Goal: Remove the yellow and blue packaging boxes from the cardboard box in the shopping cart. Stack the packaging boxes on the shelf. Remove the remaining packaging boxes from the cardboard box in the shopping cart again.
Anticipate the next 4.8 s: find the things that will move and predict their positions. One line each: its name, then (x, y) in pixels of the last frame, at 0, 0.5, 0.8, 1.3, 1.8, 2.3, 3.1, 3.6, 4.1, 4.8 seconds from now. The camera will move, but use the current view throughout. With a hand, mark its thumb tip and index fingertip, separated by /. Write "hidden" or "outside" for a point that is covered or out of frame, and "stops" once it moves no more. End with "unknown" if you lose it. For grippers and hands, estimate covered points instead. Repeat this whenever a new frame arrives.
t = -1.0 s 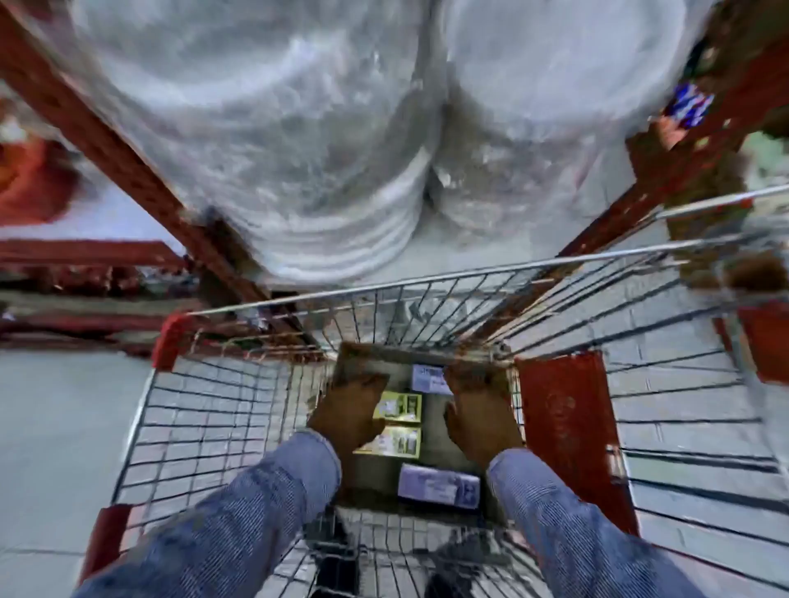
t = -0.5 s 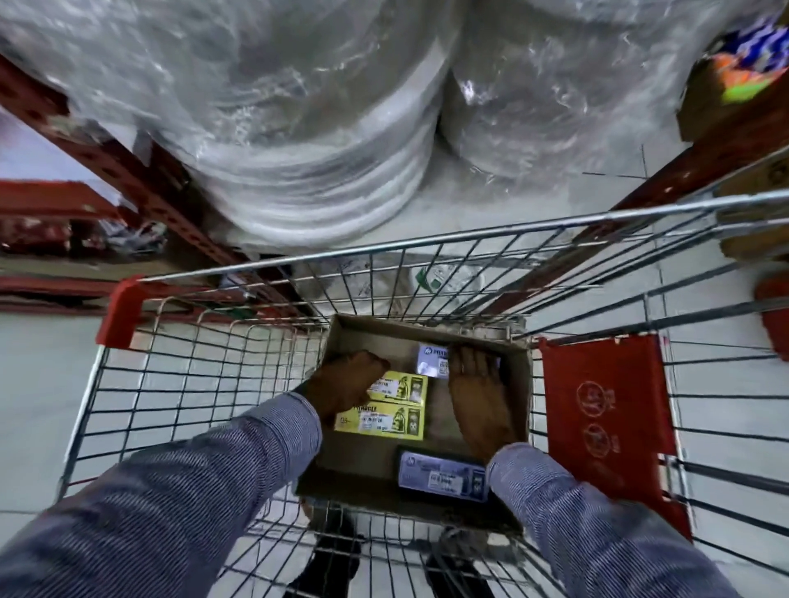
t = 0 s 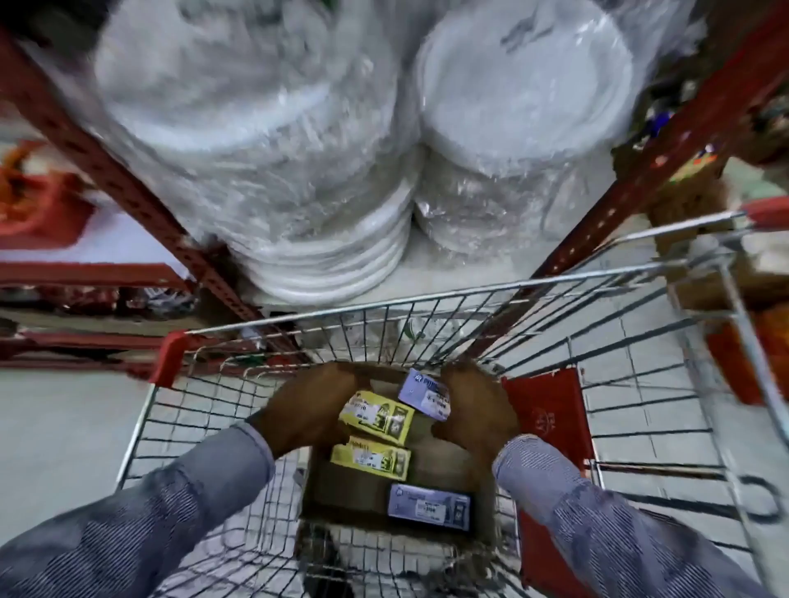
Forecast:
yellow packaging box: (376, 417) (57, 141) hidden hidden hidden hidden hidden hidden hidden hidden
blue packaging box: (427, 395) outside hidden hidden hidden hidden hidden hidden hidden hidden
yellow packaging box: (371, 459) (371, 459) (371, 459) (371, 459) (371, 459) (371, 459) (371, 459) (371, 459) (388, 459) (319, 326)
blue packaging box: (430, 507) (430, 507) (430, 507) (430, 507) (430, 507) (430, 507) (430, 507) (430, 507) (412, 503) (425, 386)
left hand: (353, 436)/(370, 394) outside/(43, 60) unknown
right hand: (432, 425)/(441, 396) (611, 151)/outside unknown

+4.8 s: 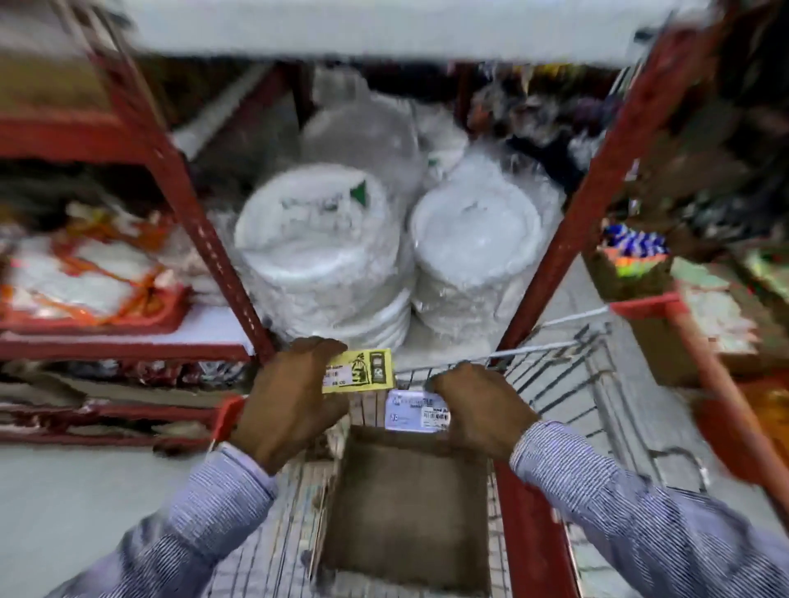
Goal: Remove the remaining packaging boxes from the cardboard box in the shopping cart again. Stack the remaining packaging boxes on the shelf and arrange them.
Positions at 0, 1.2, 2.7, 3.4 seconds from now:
yellow packaging box: (355, 371) outside outside outside
blue packaging box: (418, 412) outside outside outside
left hand: (353, 403)/(343, 349) outside outside outside
right hand: (425, 445)/(436, 404) outside outside outside

